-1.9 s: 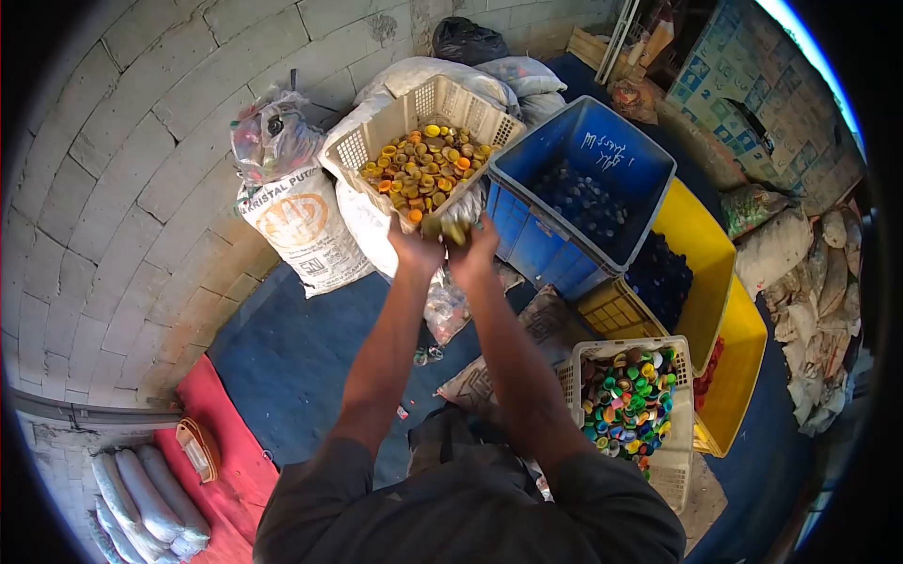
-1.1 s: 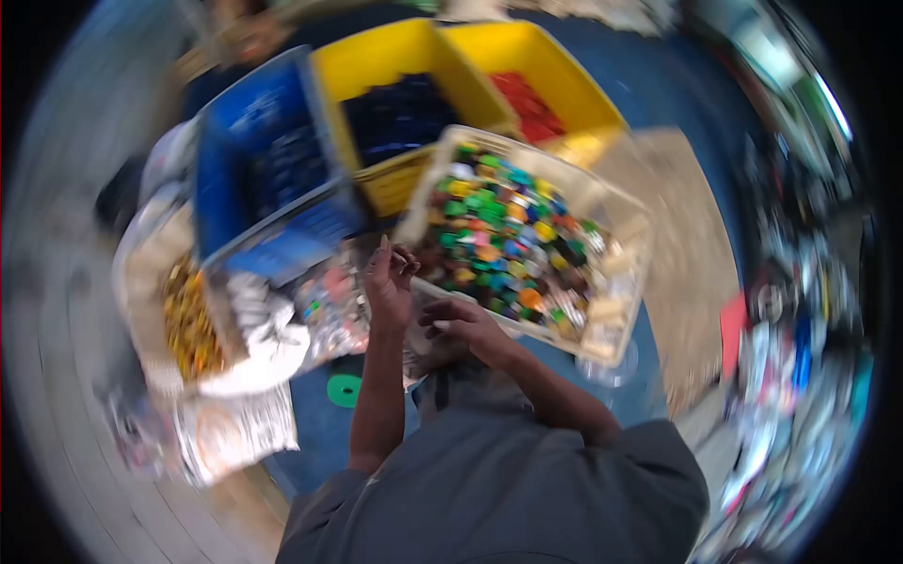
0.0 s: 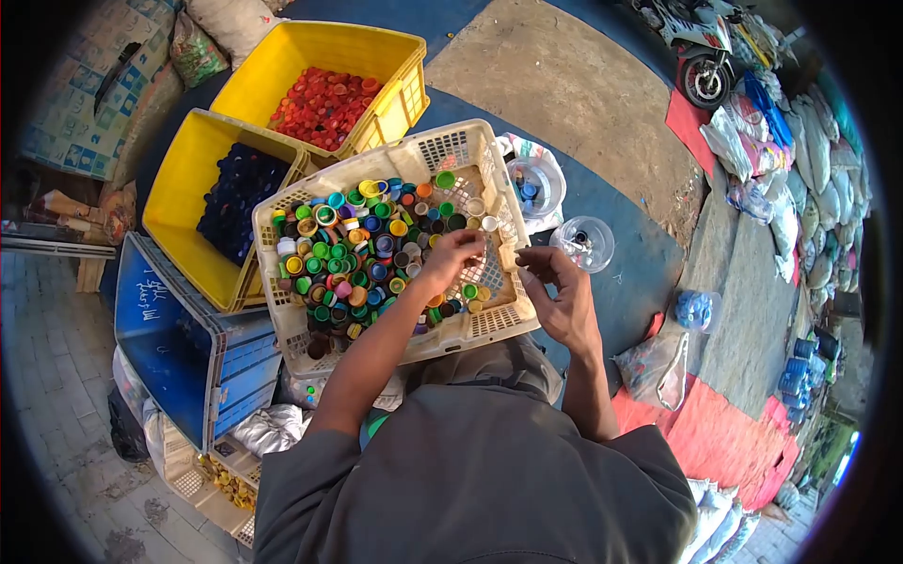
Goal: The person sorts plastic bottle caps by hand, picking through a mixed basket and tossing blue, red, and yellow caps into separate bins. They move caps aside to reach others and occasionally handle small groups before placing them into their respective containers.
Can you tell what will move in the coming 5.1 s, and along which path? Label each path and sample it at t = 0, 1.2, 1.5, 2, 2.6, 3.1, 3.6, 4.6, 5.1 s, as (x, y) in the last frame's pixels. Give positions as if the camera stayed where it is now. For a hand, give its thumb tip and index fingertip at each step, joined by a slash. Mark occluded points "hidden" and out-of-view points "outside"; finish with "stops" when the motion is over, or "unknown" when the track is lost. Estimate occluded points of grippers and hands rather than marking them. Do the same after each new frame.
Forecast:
handful of gold bottle caps: (471, 257) (421, 260) (408, 261) (368, 271) (385, 259) (374, 262) (363, 280) (395, 284) (397, 285)
left hand: (481, 242)/(486, 241) (482, 290)/(482, 276) (410, 230)/(417, 243) (362, 244)/(372, 252) (379, 234)/(390, 231) (358, 241)/(371, 239) (364, 259)/(364, 259) (407, 287)/(402, 279) (406, 299)/(403, 292)
right hand: (525, 275)/(525, 257) (507, 257)/(508, 235) (474, 288)/(469, 280) (468, 309)/(471, 307) (455, 287)/(449, 278) (462, 233)/(477, 216) (466, 227)/(472, 212) (456, 226)/(460, 218) (504, 160)/(478, 170)

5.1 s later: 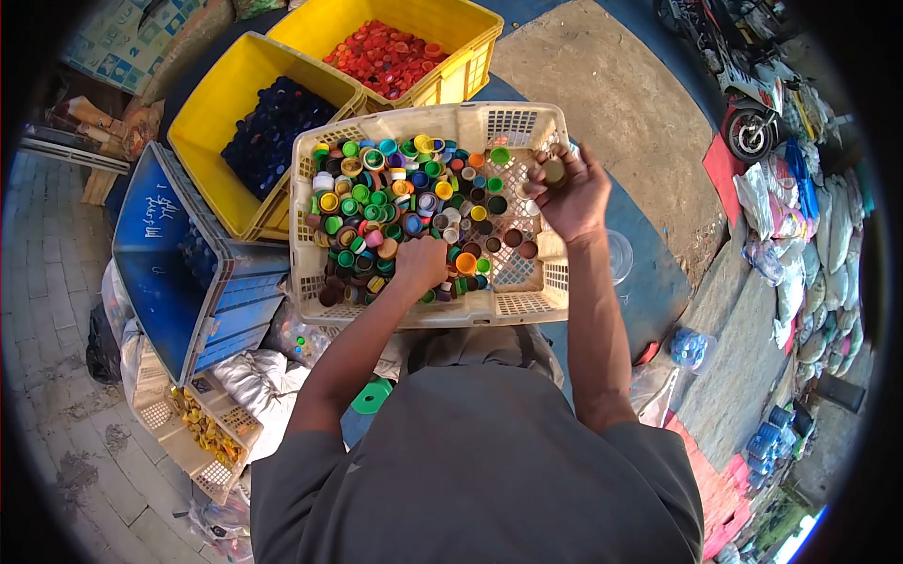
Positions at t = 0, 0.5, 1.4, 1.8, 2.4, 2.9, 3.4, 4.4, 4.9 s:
handful of gold bottle caps: (435, 246) (438, 247) (388, 254) (388, 260) (404, 263) (400, 266) (397, 253) (427, 251) (384, 233)
handful of gold bottle caps: (552, 171) (542, 178) (462, 227) (458, 234) (467, 224) (474, 215) (482, 223) (500, 213) (474, 207)
left hand: (438, 263)/(436, 256) (448, 253)/(441, 244) (387, 220)/(395, 225) (390, 224)/(396, 227) (421, 241)/(418, 240) (413, 230)/(421, 235) (393, 220)/(409, 221) (443, 230)/(443, 231) (373, 218)/(398, 213)
right hand: (582, 147)/(557, 148) (560, 150)/(537, 146) (463, 233)/(455, 221) (458, 243)/(449, 235) (455, 249)/(448, 242) (476, 212)/(476, 221) (480, 207)/(479, 214) (499, 189)/(485, 195) (473, 184)/(454, 190)

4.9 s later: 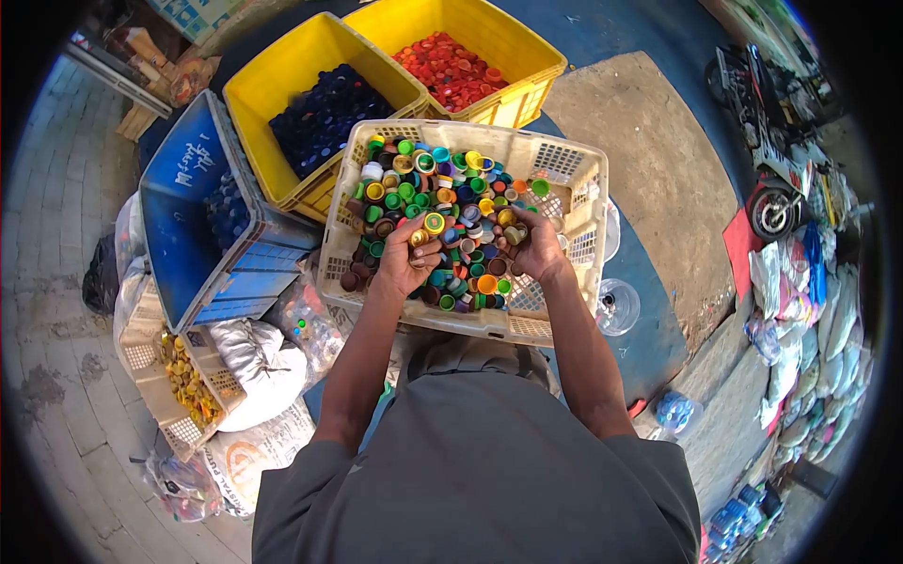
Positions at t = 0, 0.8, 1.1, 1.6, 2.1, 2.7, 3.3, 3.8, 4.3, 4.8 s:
handful of gold bottle caps: (426, 231) (300, 378) (185, 431) hidden hidden hidden hidden hidden hidden hidden
handful of gold bottle caps: (512, 227) (297, 363) (173, 408) hidden hidden hidden hidden hidden hidden hidden
left hand: (420, 215)/(444, 216) (282, 385)/(277, 368) (188, 458)/(173, 423) (258, 362)/(270, 357) (358, 256)/(367, 256) (402, 236)/(409, 245) (432, 242)/(426, 235) (476, 230)/(464, 208) (482, 226)/(470, 203) (456, 212)/(439, 199)
right hand: (516, 205)/(497, 207) (285, 342)/(280, 358) (166, 379)/(182, 386) (288, 361)/(286, 358) (452, 256)/(447, 249) (548, 202)/(547, 192) (527, 204)/(527, 192) (525, 211)/(524, 197) (530, 192)/(530, 188) (500, 182)/(497, 169)

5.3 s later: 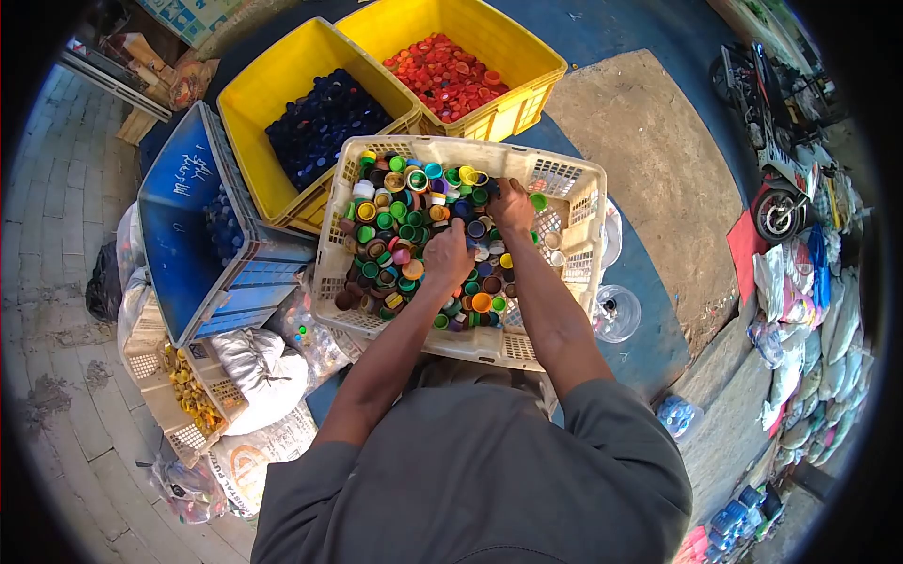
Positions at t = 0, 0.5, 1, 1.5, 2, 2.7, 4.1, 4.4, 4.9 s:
handful of light blue bottle caps: hidden (452, 233) (438, 258) hidden hidden (438, 269) (427, 274) (436, 272) (442, 268)
handful of blue bottle caps: hidden (502, 193) (534, 218) (515, 224) (499, 230) (528, 241) (487, 254) (530, 252) (528, 250)
left hand: (476, 252)/(460, 229) (463, 236)/(453, 227) (454, 262)/(442, 255) (457, 288)/(465, 272) (466, 255)/(467, 249) (451, 237)/(460, 254) (426, 234)/(439, 248) (446, 240)/(454, 252) (460, 241)/(463, 249)
right hand: (498, 196)/(497, 182) (493, 195)/(498, 190) (539, 215)/(534, 210) (499, 236)/(508, 220) (495, 238)/(501, 223) (525, 225)/(526, 220) (485, 263)/(486, 244) (528, 234)/(518, 227) (496, 266)/(496, 249)

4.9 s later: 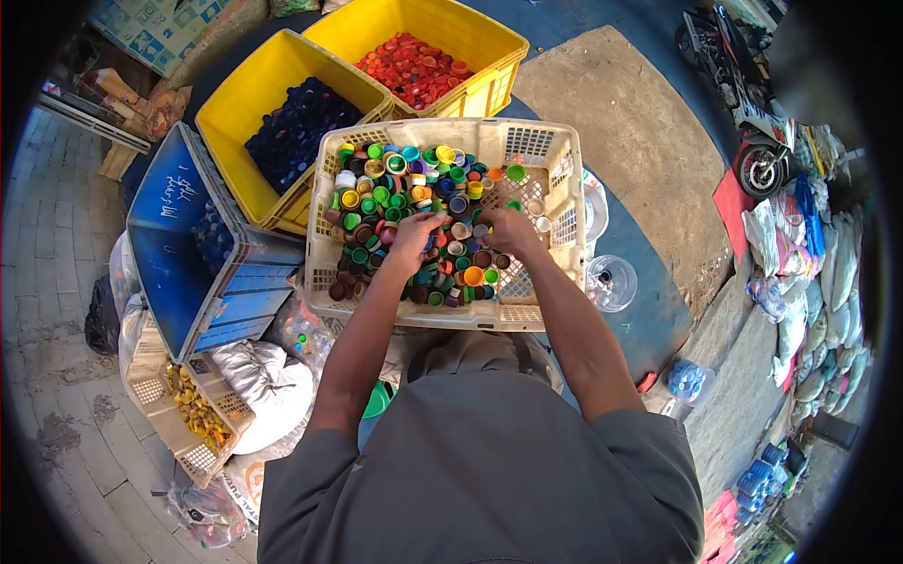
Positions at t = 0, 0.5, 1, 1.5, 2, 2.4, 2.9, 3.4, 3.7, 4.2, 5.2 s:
handful of light blue bottle caps: (429, 243) (432, 234) (436, 225) (440, 215) (450, 216) (446, 221) (427, 224) (409, 227) (412, 232) (419, 228) (416, 222)
handful of blue bottle caps: (511, 214) (509, 212) (507, 211) (513, 211) (493, 222) (502, 218) (512, 214) hidden hidden hidden (456, 212)
left hand: (444, 214)/(447, 222) (469, 235)/(465, 225) (466, 228)/(458, 226) (442, 189)/(453, 202) (480, 223)/(472, 201) (473, 225)/(462, 210) (466, 233)/(461, 238) (406, 195)/(418, 204) (407, 203)/(422, 209) (414, 202)/(427, 205) (397, 199)/(412, 195)
right hand: (483, 237)/(481, 221) (498, 246)/(501, 229) (489, 217)/(492, 212) (519, 186)/(506, 186) (492, 195)/(480, 206) (470, 201)/(470, 221) (511, 185)/(501, 203) (477, 211)/(480, 210) (472, 212)/(479, 210) (474, 196)/(485, 188) (440, 185)/(430, 188)

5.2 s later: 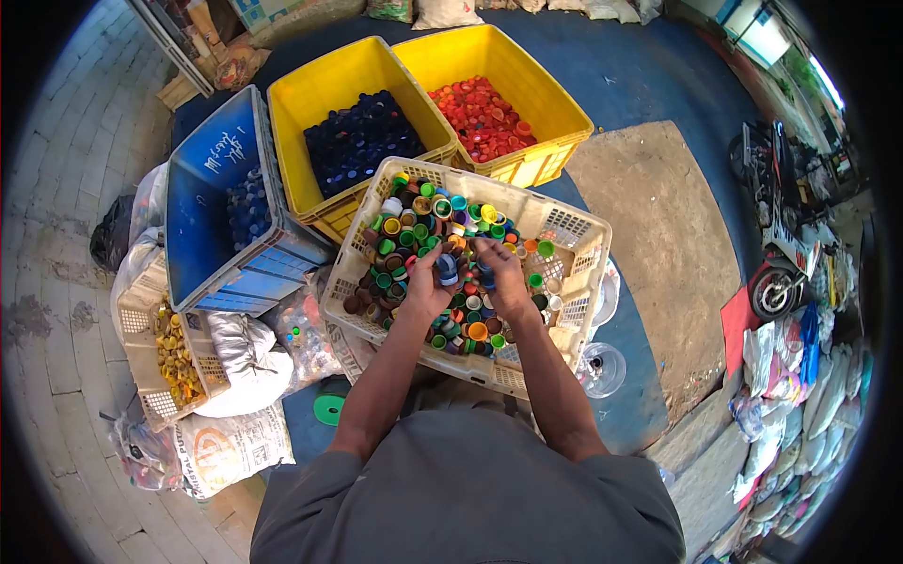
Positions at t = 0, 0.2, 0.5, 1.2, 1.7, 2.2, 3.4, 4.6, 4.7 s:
handful of light blue bottle caps: (446, 269) (420, 268) (343, 298) (184, 219) hidden hidden hidden hidden hidden
handful of blue bottle caps: (485, 274) (461, 265) (364, 288) (204, 215) hidden hidden hidden hidden hidden
left hand: (437, 243)/(451, 244) (396, 248)/(413, 244) (312, 299)/(326, 284) (166, 279)/(206, 260) (324, 279)/(336, 298) (426, 278)/(427, 278) (478, 290)/(475, 282) (485, 303)/(497, 286) (494, 294)/(499, 275)
right hand: (480, 245)/(469, 244) (474, 249)/(456, 236) (374, 268)/(359, 259) (241, 238)/(239, 223) (413, 332)/(410, 319) (496, 289)/(493, 280) (531, 274)/(529, 273) (523, 283)/(523, 282) (525, 283)/(524, 282)

